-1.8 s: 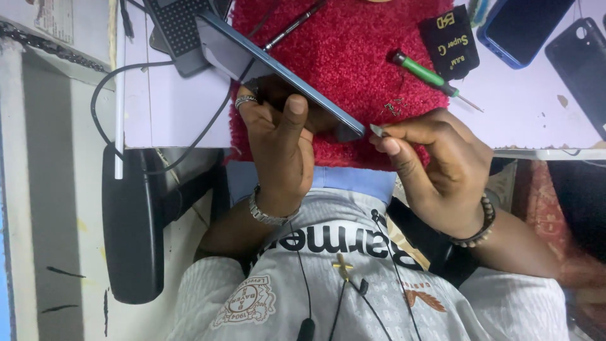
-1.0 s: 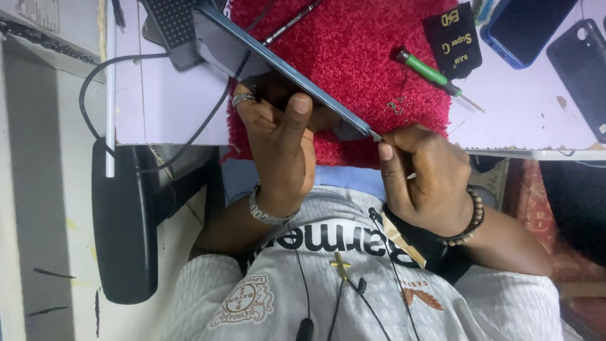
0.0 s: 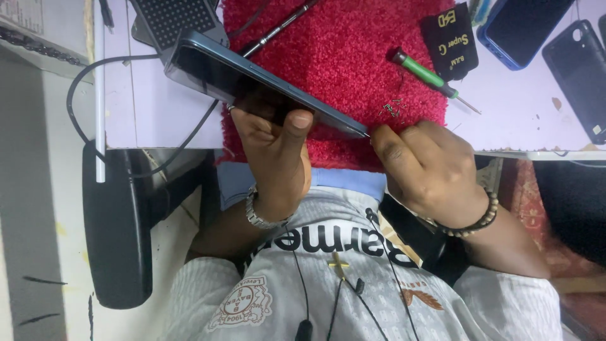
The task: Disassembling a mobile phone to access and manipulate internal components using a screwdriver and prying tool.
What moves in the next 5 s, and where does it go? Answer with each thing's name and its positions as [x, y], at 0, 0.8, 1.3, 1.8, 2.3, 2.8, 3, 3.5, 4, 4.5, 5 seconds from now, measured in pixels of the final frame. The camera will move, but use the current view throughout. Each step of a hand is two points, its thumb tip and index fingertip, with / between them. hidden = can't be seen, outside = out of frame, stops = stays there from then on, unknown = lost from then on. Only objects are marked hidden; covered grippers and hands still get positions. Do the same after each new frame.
smartphone with exposed battery: [265, 85] [272, 87] [263, 104] [274, 112] [305, 73] [289, 74] [286, 76] [279, 71] [265, 79] [264, 78] [292, 66]
dark blue phone housing frame: [273, 80] [281, 81] [263, 104] [274, 112] [340, 55] [323, 66] [320, 66] [314, 66] [302, 68] [304, 64] [329, 59]
small silver scalpel blade: [367, 135] [387, 130] [380, 136] [373, 142] [367, 148] [373, 156] [373, 157] [372, 158] [373, 151] [369, 149] [373, 129]
left hand: [305, 115]/[267, 96] [298, 117]/[268, 90] [212, 88]/[282, 66] [228, 90]/[306, 76] [311, 95]/[245, 37] [317, 104]/[248, 40] [319, 108]/[246, 45] [320, 112]/[238, 52] [318, 125]/[223, 76] [320, 126]/[227, 82] [317, 92]/[249, 31]
right hand: [392, 140]/[378, 133] [399, 141]/[396, 148] [354, 123]/[352, 104] [358, 124]/[361, 114] [381, 160]/[374, 151] [384, 166]/[380, 162] [386, 168]/[382, 164] [383, 168]/[380, 166] [393, 163]/[380, 159] [388, 161]/[377, 159] [372, 100]/[378, 66]

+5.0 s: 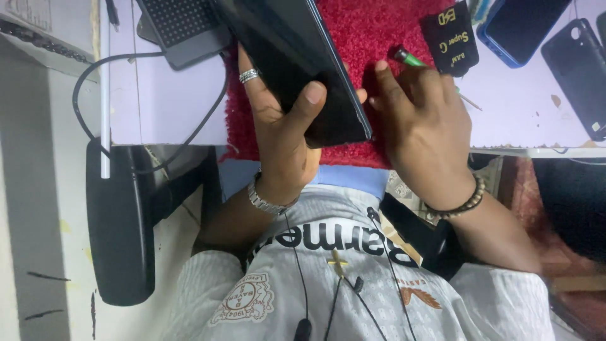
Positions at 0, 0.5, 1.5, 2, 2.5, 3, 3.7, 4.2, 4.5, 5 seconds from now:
smartphone with exposed battery: [295, 62] [296, 55] [295, 63] [296, 75] [305, 78] [310, 78] [322, 74] [336, 76] [343, 82] [355, 95]
dark blue phone housing frame: [331, 55] [336, 52] [335, 61] [312, 73] [323, 77] [339, 75] [354, 72] [367, 77] [379, 85] [371, 78]
small silver scalpel blade: [374, 126] [378, 105] stops
left hand: [320, 87]/[253, 28] [324, 77]/[256, 19] [320, 100]/[258, 35] [268, 56]/[280, 45] [275, 59]/[281, 51] [289, 67]/[276, 44] [313, 68]/[307, 57] [325, 75]/[312, 49] [336, 85]/[316, 54] [312, 72]/[327, 50]
right hand: [373, 96]/[379, 62] [372, 130]/[358, 103] [365, 157]/[366, 130] [346, 170]/[342, 148] [344, 164]/[343, 140] [351, 150]/[350, 138] [360, 113]/[375, 24] [364, 96]/[381, 18] [377, 94]/[396, 36] [391, 145]/[406, 95]

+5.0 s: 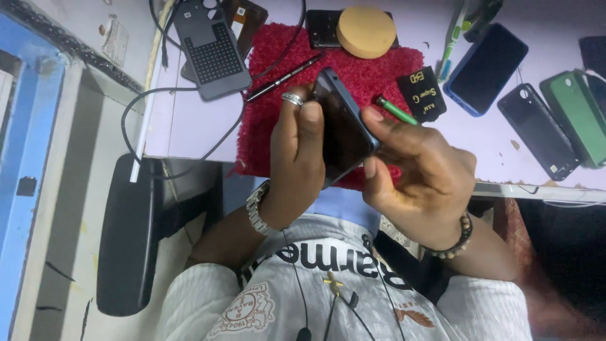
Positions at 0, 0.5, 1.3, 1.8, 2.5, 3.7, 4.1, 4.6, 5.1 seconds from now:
smartphone with exposed battery: [343, 125] [350, 133] [335, 133] [338, 141] [327, 91] [303, 108] [301, 109] [298, 114] [290, 108]
dark blue phone housing frame: [353, 114] [358, 121] [356, 128] [362, 132] [330, 77] [306, 108] [304, 109] [301, 114] [297, 111]
left hand: [312, 108]/[324, 96] [308, 108]/[322, 105] [310, 103]/[313, 94] [322, 119]/[315, 106] [258, 120]/[223, 79] [292, 66]/[271, 47] [293, 74]/[265, 45] [292, 76]/[249, 41] [298, 72]/[244, 36]
right hand: [367, 159]/[377, 125] [381, 166]/[387, 131] [365, 170]/[361, 133] [368, 157]/[364, 131] [376, 140]/[397, 81] [340, 163]/[332, 137] [342, 168]/[336, 141] [342, 178]/[339, 154] [329, 179]/[334, 148]

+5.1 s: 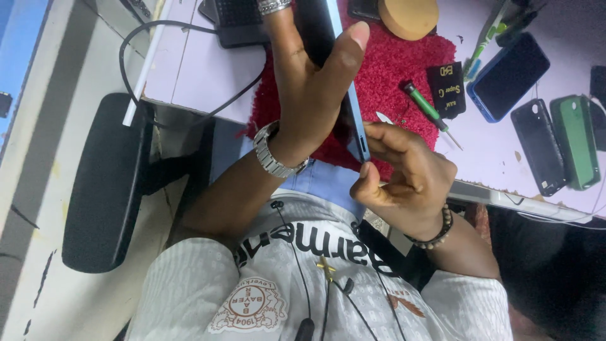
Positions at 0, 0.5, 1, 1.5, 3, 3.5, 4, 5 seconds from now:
smartphone with exposed battery: [339, 71] [334, 64] [366, 61] [351, 63] [402, 87] [324, 58] [323, 67] [335, 81]
dark blue phone housing frame: [347, 76] [340, 64] [382, 62] [369, 65] [418, 90] [324, 58] [323, 67] [335, 81]
left hand: [359, 31]/outside [360, 34]/outside [372, 79]/outside [370, 135]/[329, 38] [384, 167]/[379, 66] [317, 100]/[346, 40] [256, 73]/[353, 52] [276, 71]/[364, 67]
right hand: [363, 157]/[373, 125] [358, 144]/[364, 115] [368, 126]/[373, 79] [363, 124]/[369, 81] [448, 85]/[474, 26] [325, 164]/[342, 104] [316, 151]/[324, 114] [333, 170]/[337, 125]

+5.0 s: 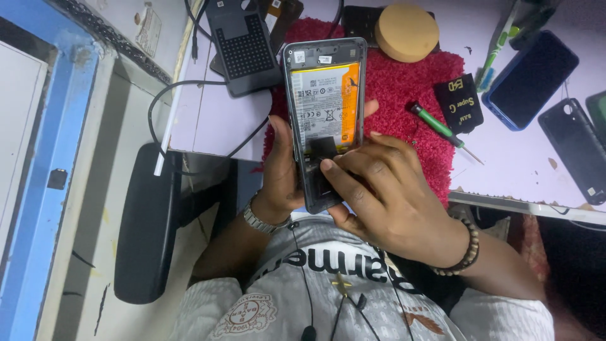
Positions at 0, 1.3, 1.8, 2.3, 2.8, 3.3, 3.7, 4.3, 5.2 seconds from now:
smartphone with exposed battery: [326, 121] [351, 144] [398, 119] [386, 104] [383, 102] [416, 120] [441, 108] [430, 137] [407, 133]
dark blue phone housing frame: [326, 121] [351, 144] [398, 119] [386, 104] [380, 102] [416, 120] [439, 108] [429, 135] [404, 131]
left hand: [271, 118]/[359, 99] [317, 126]/[370, 137] [296, 131]/[313, 113] [367, 150]/[378, 93] [359, 140]/[374, 88] [396, 142]/[403, 90] [438, 272]/[437, 200] [421, 232]/[420, 196] [388, 199]/[398, 178]
right hand: [328, 208]/[327, 165] [384, 184]/[374, 79] [423, 156]/[402, 70] [361, 163]/[401, 63] [332, 182]/[408, 76] [415, 163]/[416, 80] [502, 130]/[409, 80] [490, 124]/[403, 76] [451, 143]/[402, 112]

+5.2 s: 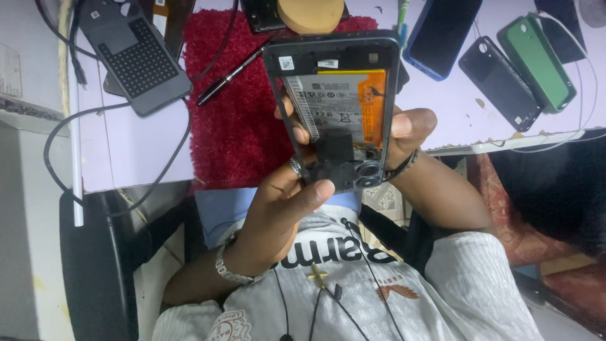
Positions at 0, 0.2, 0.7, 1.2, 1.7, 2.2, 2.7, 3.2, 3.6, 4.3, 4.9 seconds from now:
smartphone with exposed battery: [338, 112] [336, 106] [334, 107] [330, 111] [327, 88] [321, 101] [312, 98] [312, 98] [330, 105] [359, 61] [361, 78]
dark blue phone housing frame: [334, 110] [332, 104] [329, 106] [324, 108] [325, 88] [313, 98] [304, 90] [302, 90] [284, 82] [226, 88] [218, 103]
left hand: [326, 186]/[336, 160] [322, 179]/[320, 186] [314, 171]/[325, 176] [303, 159]/[319, 179] [340, 191]/[281, 144] [323, 136]/[306, 73] [308, 116]/[317, 105] [302, 109]/[307, 126] [285, 106]/[299, 91] [268, 99]/[257, 73] [266, 112]/[254, 126]
right hand: [385, 110]/[334, 89] [386, 116]/[334, 94] [390, 131]/[338, 105] [383, 109]/[297, 67] [371, 115]/[312, 60] [330, 143]/[329, 33] [313, 142]/[324, 31] [312, 142]/[324, 31] [340, 141]/[303, 61] [414, 62]/[328, 14] [421, 70]/[328, 28]

